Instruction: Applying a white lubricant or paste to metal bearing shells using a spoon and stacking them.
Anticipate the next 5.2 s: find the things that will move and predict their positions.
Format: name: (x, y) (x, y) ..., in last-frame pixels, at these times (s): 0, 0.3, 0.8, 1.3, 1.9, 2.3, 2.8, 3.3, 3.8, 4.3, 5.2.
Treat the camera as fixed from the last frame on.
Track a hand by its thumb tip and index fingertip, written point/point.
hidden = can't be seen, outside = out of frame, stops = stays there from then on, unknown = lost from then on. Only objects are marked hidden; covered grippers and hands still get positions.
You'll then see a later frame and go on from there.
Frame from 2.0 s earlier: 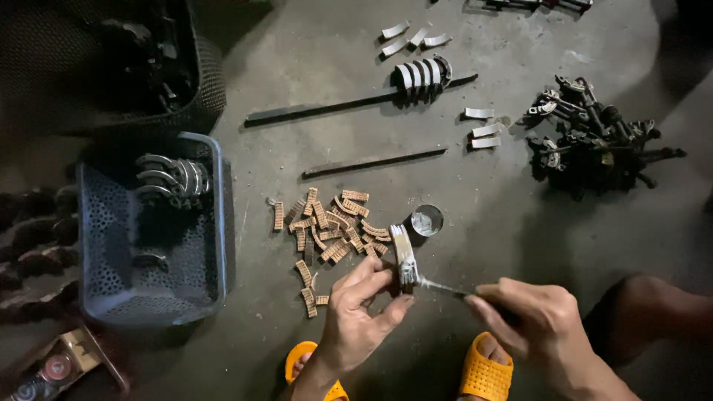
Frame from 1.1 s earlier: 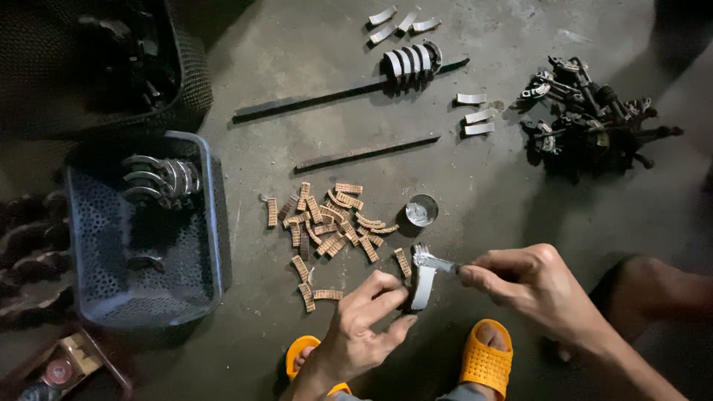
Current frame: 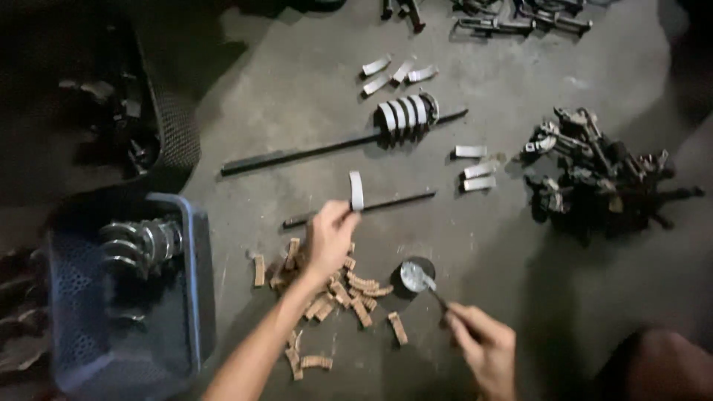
flat metal spatula: (437, 295) (434, 312) (428, 279) (378, 294) (400, 313) (398, 383) outside (406, 400) (421, 376) (450, 342) (433, 300)
curved metal bearing shell: (356, 190) (379, 113) (373, 127) stops
curved metal bearing shell: (127, 319) (127, 319) (127, 319) (116, 332) (262, 342) (356, 373) (356, 374) (370, 384) outside (386, 400) (361, 127)
left hand: (357, 216)/(354, 208) (381, 136)/(374, 129) (347, 282)/(344, 267) (142, 325)/(123, 333) (272, 380)/(280, 365) outside/(366, 400) outside/(365, 394) outside outside outside/(378, 400) (366, 146)/(358, 141)
right hand: (452, 319)/(451, 306) (445, 330)/(442, 321) (441, 301)/(440, 286) (395, 315)/(396, 297) (418, 340)/(415, 325) (419, 399)/(413, 396) outside outside/(423, 398) (438, 394)/(439, 388) (465, 368)/(464, 377) (442, 323)/(439, 311)

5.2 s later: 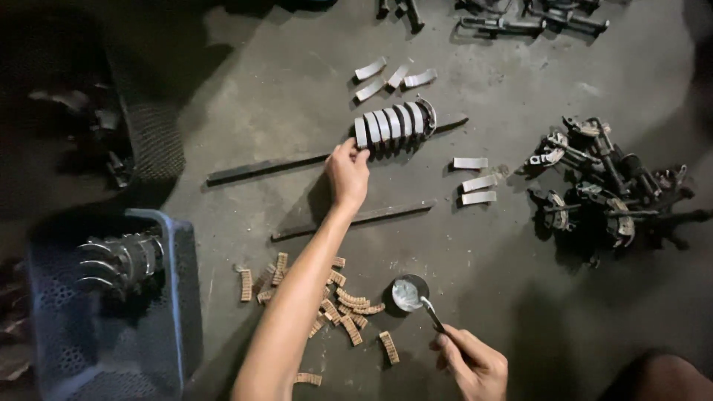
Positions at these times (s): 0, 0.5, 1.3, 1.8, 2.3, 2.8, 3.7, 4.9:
flat metal spatula: (435, 316) (432, 324) (354, 308) (374, 299) (376, 303) (396, 304) (442, 300) (448, 301)
tan ribbed curved pad: (245, 285) (275, 303) (339, 339) (362, 347) (366, 348) (297, 343) hidden hidden
left hand: (366, 151)/(358, 146) (291, 237)/(287, 228) (331, 353)/(309, 334) (358, 379)/(344, 353) (357, 376)/(345, 359) (284, 353)/(265, 328) (426, 322)/(398, 266) (423, 312)/(418, 259)
right hand: (443, 341)/(440, 329) (441, 350)/(439, 337) (367, 341)/(364, 319) (383, 331)/(379, 317) (388, 333)/(380, 319) (407, 332)/(403, 320) (458, 315)/(458, 307) (463, 311)/(462, 307)

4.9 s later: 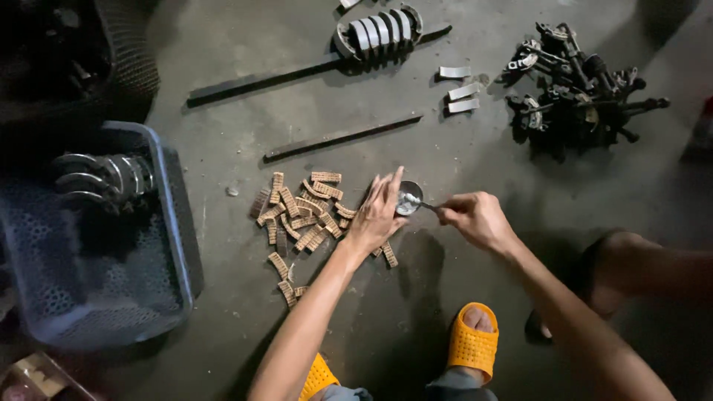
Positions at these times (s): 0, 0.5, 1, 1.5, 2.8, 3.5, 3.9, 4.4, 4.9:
flat metal spatula: (428, 206) (413, 206) (413, 211) (412, 213) (417, 210) (418, 214) (413, 224) (453, 200) (410, 200)
tan ribbed curved pad: (287, 294) (285, 294) (282, 295) (280, 295) (362, 200) (386, 216) (392, 224) (396, 230) (397, 244)
tan ribbed curved pad: (301, 291) (301, 291) (301, 291) (310, 292) hidden (317, 288) stops
left hand: (406, 223)/(399, 169) (307, 259)/(277, 237) (275, 258)/(263, 248) (285, 302)/(268, 298) (356, 217)/(347, 213) (387, 239)/(373, 228) (392, 246)/(378, 236) (380, 241)/(376, 222) (389, 254)/(381, 226)
right hand: (443, 211)/(441, 210) (426, 215)/(429, 210) (430, 216)/(436, 214) (430, 230)/(434, 223) (431, 223)/(422, 228) (434, 230)/(430, 226) (423, 237)/(427, 231) (461, 224)/(457, 216) (420, 229)/(415, 220)

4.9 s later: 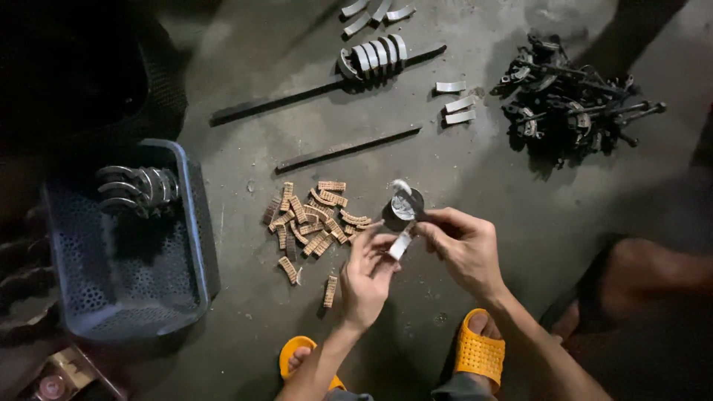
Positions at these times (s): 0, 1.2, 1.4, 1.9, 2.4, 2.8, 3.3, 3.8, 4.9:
flat metal spatula: (411, 200) (408, 228) (419, 214) (433, 224) (443, 223) (437, 218) (402, 215) (404, 214) (379, 222)
tan ribbed curved pad: (401, 243) (386, 231) (390, 231) (357, 230) (399, 111) (399, 95) stops
tan ribbed curved pad: (286, 196) (286, 196) (286, 196) (286, 196) (286, 196) (286, 196) (286, 196) (277, 202) (360, 218)
left hand: (394, 252)/(385, 226) (389, 253)/(371, 253) (390, 256)/(374, 251) (354, 249)/(345, 238) (393, 122)/(389, 116) (365, 111)/(361, 100) (267, 192)/(260, 186) (266, 205)/(265, 193) (364, 244)/(346, 244)
right hand: (421, 227)/(417, 219) (421, 239)/(422, 232) (431, 230)/(431, 225) (445, 243)/(447, 237) (451, 240)/(451, 235) (447, 235)/(450, 231) (410, 229)/(411, 219) (413, 228)/(415, 221) (397, 237)/(395, 227)

